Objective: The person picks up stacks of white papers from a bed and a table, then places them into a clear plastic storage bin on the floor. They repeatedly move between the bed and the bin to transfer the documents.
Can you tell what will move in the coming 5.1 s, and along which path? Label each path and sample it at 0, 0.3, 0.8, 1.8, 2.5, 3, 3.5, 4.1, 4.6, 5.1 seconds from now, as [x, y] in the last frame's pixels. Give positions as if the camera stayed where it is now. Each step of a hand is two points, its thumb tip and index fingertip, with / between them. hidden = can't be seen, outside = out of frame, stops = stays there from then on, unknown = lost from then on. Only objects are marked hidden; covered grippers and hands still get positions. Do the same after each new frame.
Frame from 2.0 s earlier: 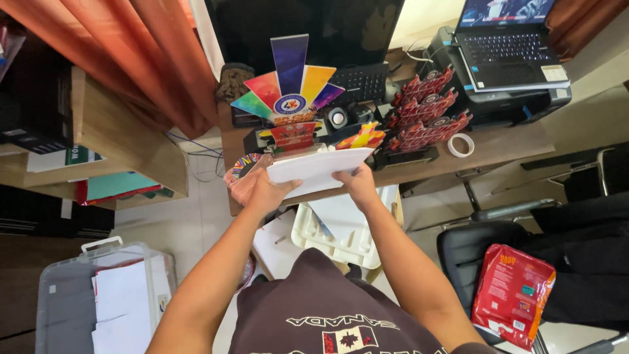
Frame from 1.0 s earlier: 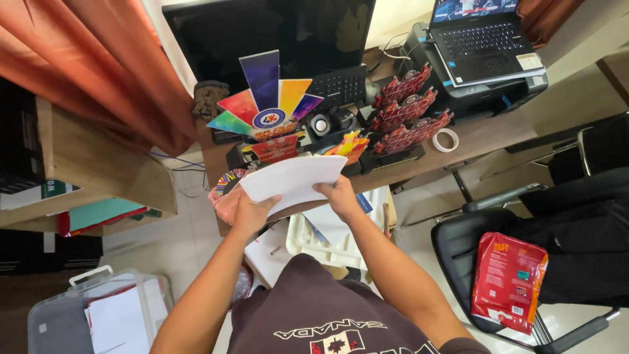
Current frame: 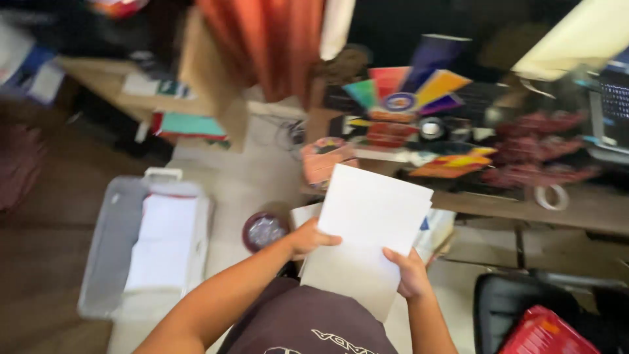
stack of plain white paper: [366, 236] [329, 252] [266, 279] [112, 202] [164, 107] [158, 121] [117, 157] [142, 120] [163, 91] [170, 78]
left hand: [341, 239]/[349, 223] [304, 262]/[313, 255] [238, 289]/[249, 280] [69, 210]/[87, 203] [160, 114]/[164, 115] [139, 134]/[148, 135] [92, 178]/[105, 170] [146, 134]/[151, 134] [162, 79]/[168, 90] [151, 165]/[153, 167]
right hand: [386, 250]/[381, 232] [352, 262]/[351, 244] [289, 271]/[287, 255] [155, 184]/[156, 181] [268, 161]/[270, 165] [239, 137]/[236, 148] [125, 99]/[116, 133] [158, 91]/[156, 76] [163, 106]/[151, 90] [159, 147]/[154, 132]

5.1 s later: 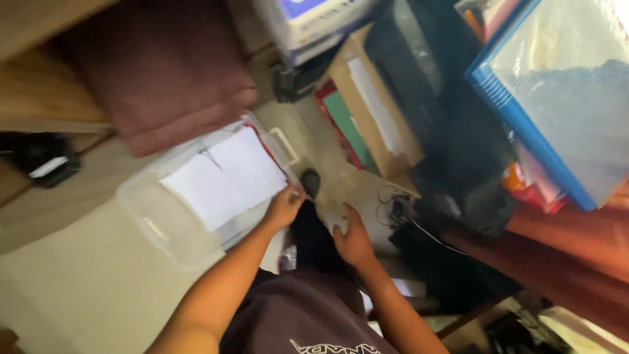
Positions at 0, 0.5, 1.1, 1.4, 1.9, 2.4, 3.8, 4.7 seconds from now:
left hand: [304, 196]/[301, 192] [252, 276]/[249, 242] outside/[258, 318] outside outside outside outside outside
right hand: [335, 228]/[344, 203] [299, 279]/[320, 255] outside/[314, 348] outside outside outside outside outside

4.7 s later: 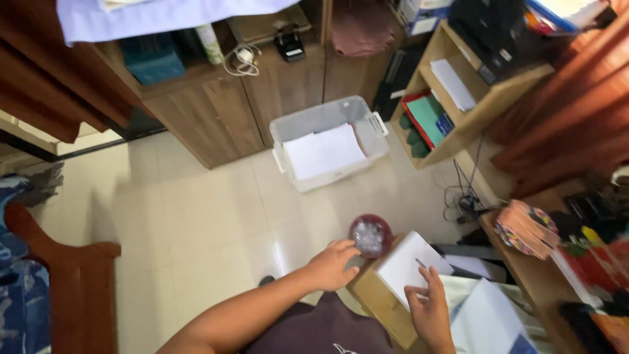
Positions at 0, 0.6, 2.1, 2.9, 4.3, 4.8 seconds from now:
left hand: [356, 270]/[358, 251] [251, 225]/[254, 212] outside outside outside outside
right hand: [409, 291]/[426, 267] [295, 240]/[301, 218] outside outside outside [244, 8]/[254, 3]

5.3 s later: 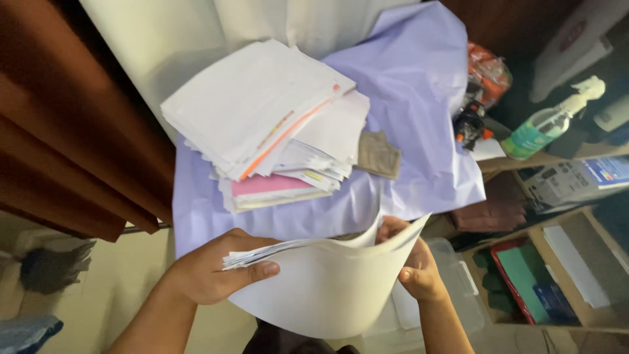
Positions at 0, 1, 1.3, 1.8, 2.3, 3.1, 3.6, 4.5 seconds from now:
white paper stack with orange corner mark: [324, 280] [293, 19] [273, 59] [278, 61] [284, 56] [313, 44] outside [360, 55]
left hand: [278, 265]/[295, 258] outside [200, 44]/[197, 20] [208, 58]/[208, 43] [216, 65]/[218, 61] [153, 49]/[197, 31] outside [289, 52]/[298, 52]
right hand: [400, 271]/[382, 221] [340, 24]/[346, 16] [319, 52]/[323, 39] [315, 60]/[318, 54] [319, 66]/[324, 66] [335, 25]/outside outside [348, 77]/[353, 74]

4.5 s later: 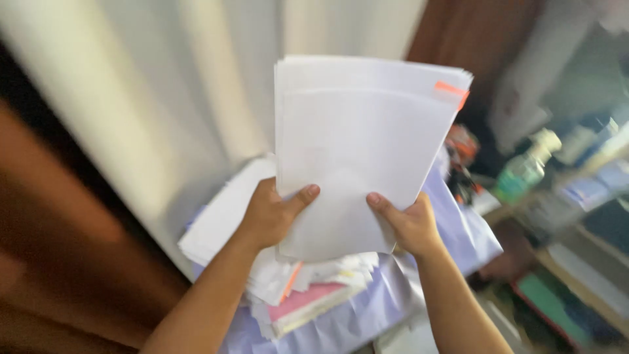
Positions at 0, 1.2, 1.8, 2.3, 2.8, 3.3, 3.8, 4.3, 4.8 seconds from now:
white paper stack with orange corner mark: [356, 155] outside outside outside stops
stack of printed signature forms: [228, 216] [228, 216] [228, 216] [228, 216] [228, 216] [228, 216] [228, 216] [265, 215] [248, 215]
left hand: [317, 189]/[318, 182] outside outside outside outside outside [278, 293]/[271, 264] [309, 308]/[279, 252] [254, 287]/[255, 262]
right hand: [373, 196]/[372, 188] outside outside outside outside [470, 338]/[452, 333] [319, 247]/[301, 211] [339, 277]/[298, 209] [318, 278]/[284, 209]

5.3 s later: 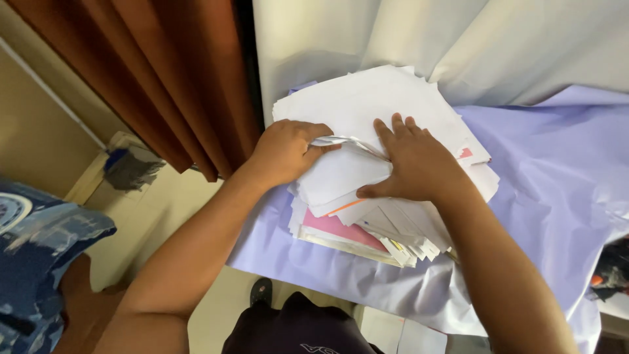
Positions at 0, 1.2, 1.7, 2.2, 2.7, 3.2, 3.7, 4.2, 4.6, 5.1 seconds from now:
stack of printed signature forms: [364, 110] [518, 7] [488, 35] [468, 34] [460, 34] [441, 38] [443, 41] [450, 52] [441, 269] outside
left hand: [335, 147]/[329, 137] [405, 49]/[414, 42] [413, 56]/[411, 54] [406, 58]/[405, 54] [394, 58]/[401, 42] [381, 81]/[390, 62] [387, 74]/[391, 56] [388, 77]/[390, 70] [398, 166]/[424, 160] [504, 329]/[530, 308]
right hand: [362, 199]/[381, 121] [533, 67]/[551, 34] [491, 80]/[507, 60] [471, 88]/[476, 73] [465, 73]/[476, 55] [440, 102]/[459, 75] [471, 84]/[473, 70] [450, 100]/[455, 87] [470, 213]/[488, 178] outside

